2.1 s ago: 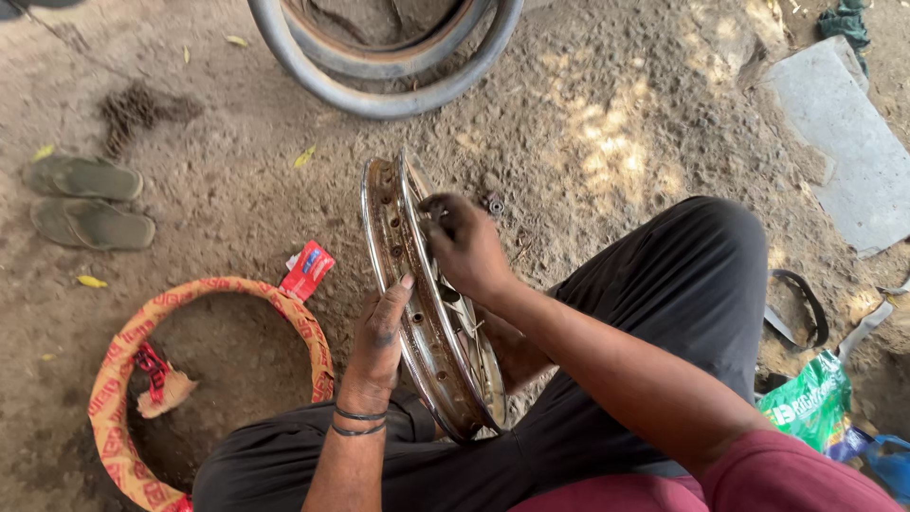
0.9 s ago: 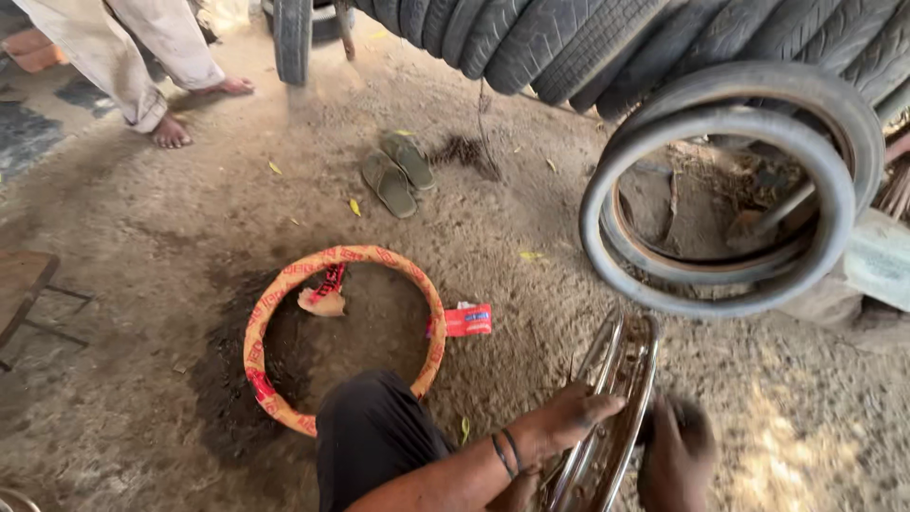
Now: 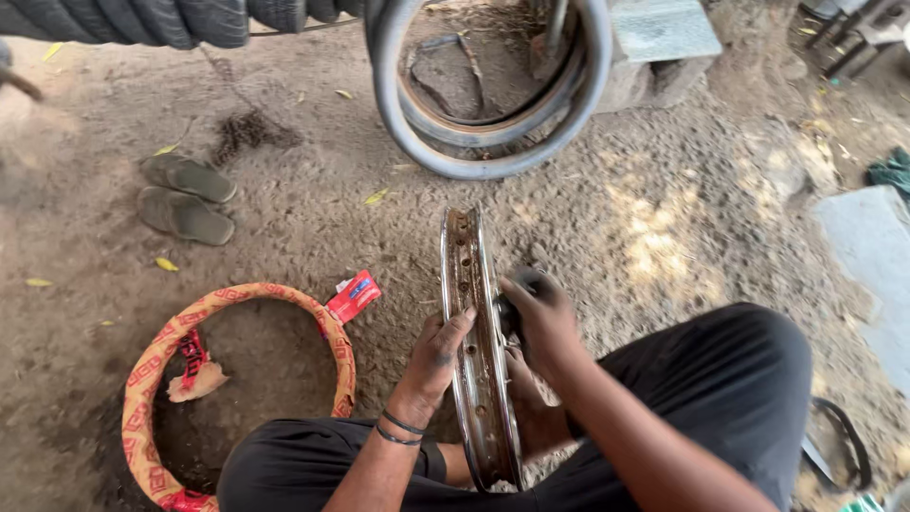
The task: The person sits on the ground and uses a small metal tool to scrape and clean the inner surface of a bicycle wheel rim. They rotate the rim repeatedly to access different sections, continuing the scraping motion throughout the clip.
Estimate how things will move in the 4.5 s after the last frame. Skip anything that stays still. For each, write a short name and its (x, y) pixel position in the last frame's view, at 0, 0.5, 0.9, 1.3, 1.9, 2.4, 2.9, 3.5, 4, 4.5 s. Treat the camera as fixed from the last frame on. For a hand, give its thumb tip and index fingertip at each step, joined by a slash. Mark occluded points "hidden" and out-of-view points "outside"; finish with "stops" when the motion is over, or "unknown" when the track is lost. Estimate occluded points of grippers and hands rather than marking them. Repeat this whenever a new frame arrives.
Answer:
rusty chrome spoked wheel rim: (478, 346) (484, 344) (472, 331) (481, 337) (474, 328) (472, 335) (470, 338) (477, 337) (478, 342) (489, 332)
small flat metal scraping tool: (505, 302) (516, 303) (504, 341) (511, 294) (505, 300) (496, 267) (488, 263) (495, 265) (511, 277) (523, 284)
left hand: (467, 312)/(482, 318) (474, 308)/(474, 331) (466, 304)/(475, 320) (468, 307)/(484, 313) (462, 303)/(470, 315) (461, 307)/(467, 322) (457, 306)/(471, 315) (465, 302)/(476, 321) (466, 307)/(474, 329) (472, 301)/(466, 333)
right hand: (504, 284)/(504, 284) (516, 293)/(516, 291) (512, 341)/(523, 334) (510, 281)/(513, 281) (517, 292)/(521, 297) (495, 272)/(497, 263) (489, 263)/(484, 257) (488, 257)/(486, 256) (509, 271)/(510, 267) (536, 269)/(534, 264)

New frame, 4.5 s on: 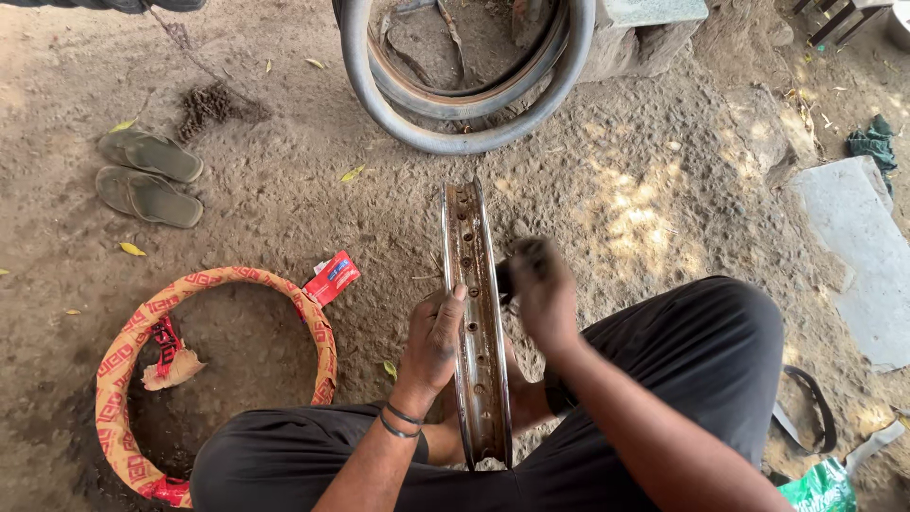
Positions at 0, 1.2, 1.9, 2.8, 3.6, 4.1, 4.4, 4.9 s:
rusty chrome spoked wheel rim: (476, 324) (537, 320) (528, 327) (527, 326) (520, 317) (509, 321) stops
small flat metal scraping tool: (508, 273) (589, 230) (593, 234) (593, 237) (574, 237) (552, 261) stops
left hand: (457, 295)/(453, 327) (542, 285)/(546, 273) (540, 291)/(550, 282) (537, 287)/(542, 275) (530, 275)/(528, 284) (524, 278)/(522, 277) stops
right hand: (521, 257)/(518, 251) (555, 220)/(560, 220) (558, 220)/(558, 224) (560, 219)/(560, 224) (541, 224)/(546, 220) (525, 280)/(530, 262) stops

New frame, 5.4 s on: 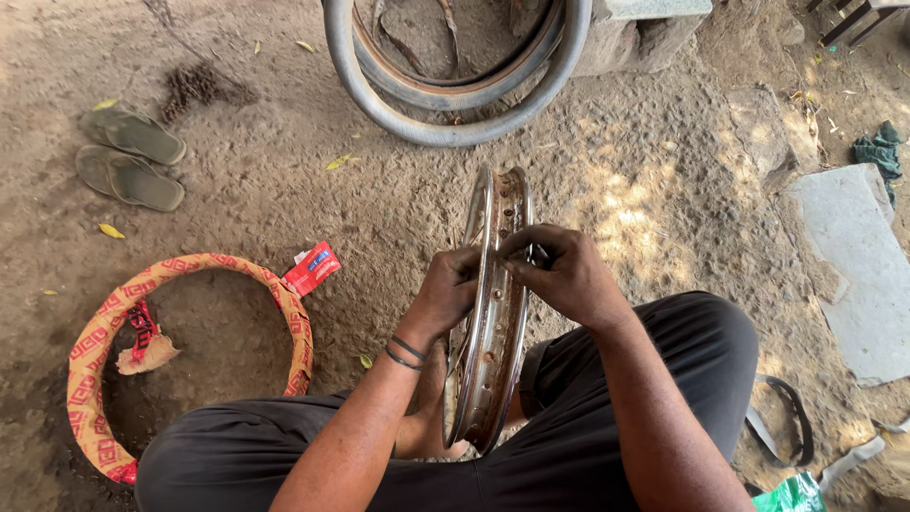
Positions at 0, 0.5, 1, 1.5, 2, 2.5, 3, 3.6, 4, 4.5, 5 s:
rusty chrome spoked wheel rim: (488, 310) (493, 307) (492, 306) (494, 303) (493, 305) (494, 297) (495, 295) (495, 288) (497, 282) stops

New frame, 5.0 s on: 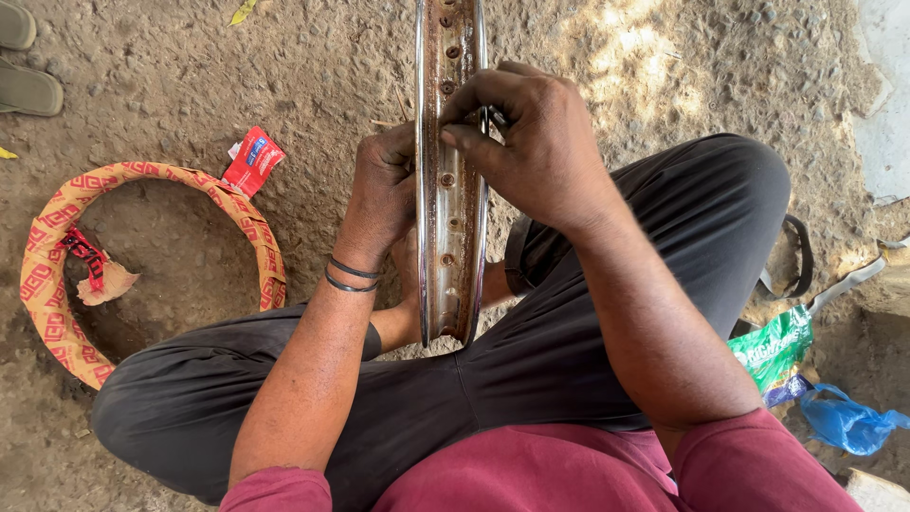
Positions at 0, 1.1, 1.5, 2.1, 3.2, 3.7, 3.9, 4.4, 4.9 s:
rusty chrome spoked wheel rim: (451, 161) (452, 164) (450, 160) (449, 170) (427, 171) (428, 166) (427, 164) (376, 188) (376, 191)
small flat metal scraping tool: (496, 118) (490, 139) (492, 123) hidden hidden (470, 135) (467, 152) (385, 202) (379, 209)
left hand: (457, 155)/(457, 141) (454, 151)/(456, 145) (454, 151)/(458, 140) (455, 158)/(455, 156) (424, 148)/(405, 184) (418, 173)/(416, 209) (417, 193)/(413, 227) (325, 171)/(318, 213) (314, 172)/(310, 214)
right hand: (443, 127)/(454, 111) (449, 121)/(449, 122) (455, 127)/(464, 119) (457, 104)/(457, 98) (440, 104)/(458, 107) (424, 153)/(424, 138) (420, 165)/(419, 163) (389, 216)/(381, 195) (369, 215)/(387, 216)

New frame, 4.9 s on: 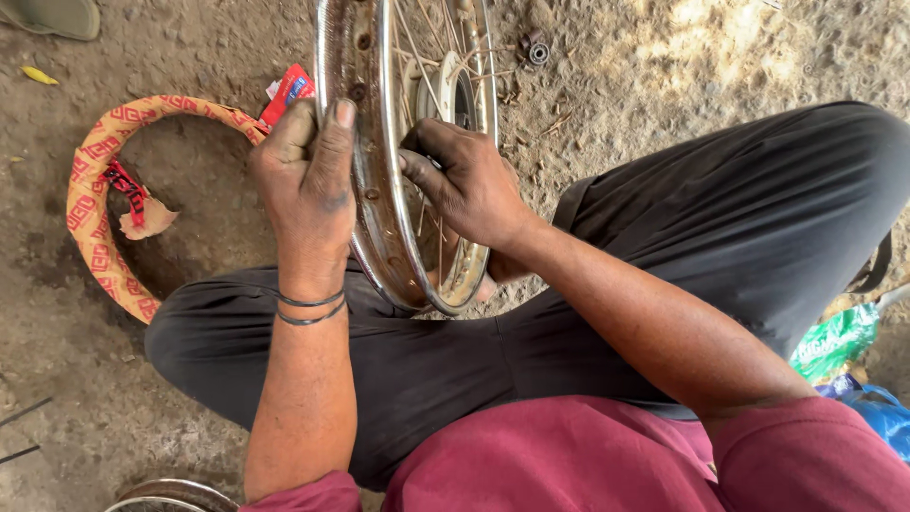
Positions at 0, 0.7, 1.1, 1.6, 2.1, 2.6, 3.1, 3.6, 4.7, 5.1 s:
rusty chrome spoked wheel rim: (408, 131) (392, 133) (379, 139) (392, 144) (387, 117) (387, 165) (364, 143) hidden (406, 116) (428, 113)
small flat metal scraping tool: (408, 156) (445, 187) (465, 203) (455, 132) (417, 170) hidden hidden hidden (429, 110) (462, 91)
left hand: (344, 104)/(337, 152) (314, 101)/(305, 159) (282, 102)/(308, 101) (324, 100)/(336, 143) (339, 100)/(363, 118) (365, 107)/(385, 156) (336, 122)/(367, 165) (327, 173)/(359, 193) (384, 56)/(397, 107) (389, 58)/(407, 85)
right hand: (397, 161)/(415, 165) (444, 148)/(434, 167) (451, 219)/(438, 208) (493, 96)/(473, 123) (421, 155)/(423, 154) (418, 117)/(420, 122) outside (281, 88)/(283, 102) (424, 108)/(421, 102) (444, 91)/(447, 115)

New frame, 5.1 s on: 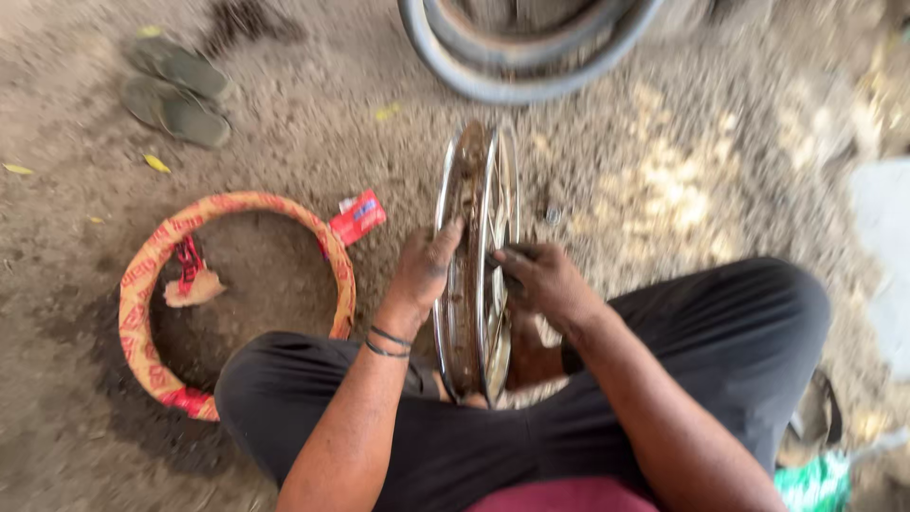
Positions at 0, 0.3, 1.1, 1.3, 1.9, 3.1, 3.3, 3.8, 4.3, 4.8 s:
rusty chrome spoked wheel rim: (476, 263) (484, 244) (490, 241) (487, 243) (481, 243) (468, 226) (464, 221) (485, 230) (480, 234) (464, 241)
small flat metal scraping tool: (505, 252) (495, 256) (495, 268) (487, 273) hidden (501, 253) (504, 250) (505, 248) stops
left hand: (456, 224)/(462, 240) (452, 225)/(458, 229) (445, 227)/(461, 229) (445, 227)/(456, 221) (460, 226)/(464, 252) (460, 212)/(473, 245) (457, 211)/(473, 243) (458, 224)/(465, 225) (457, 215)/(470, 248) (454, 218)/(450, 256)
right hand: (493, 251)/(490, 266) (511, 265)/(504, 269) (511, 275)/(512, 279) (495, 286)/(492, 273) (491, 289)/(503, 285) (502, 245)/(496, 261) (512, 225)/(505, 241) (531, 130)/(522, 147) (524, 148)/(501, 156) (515, 246)/(513, 248)

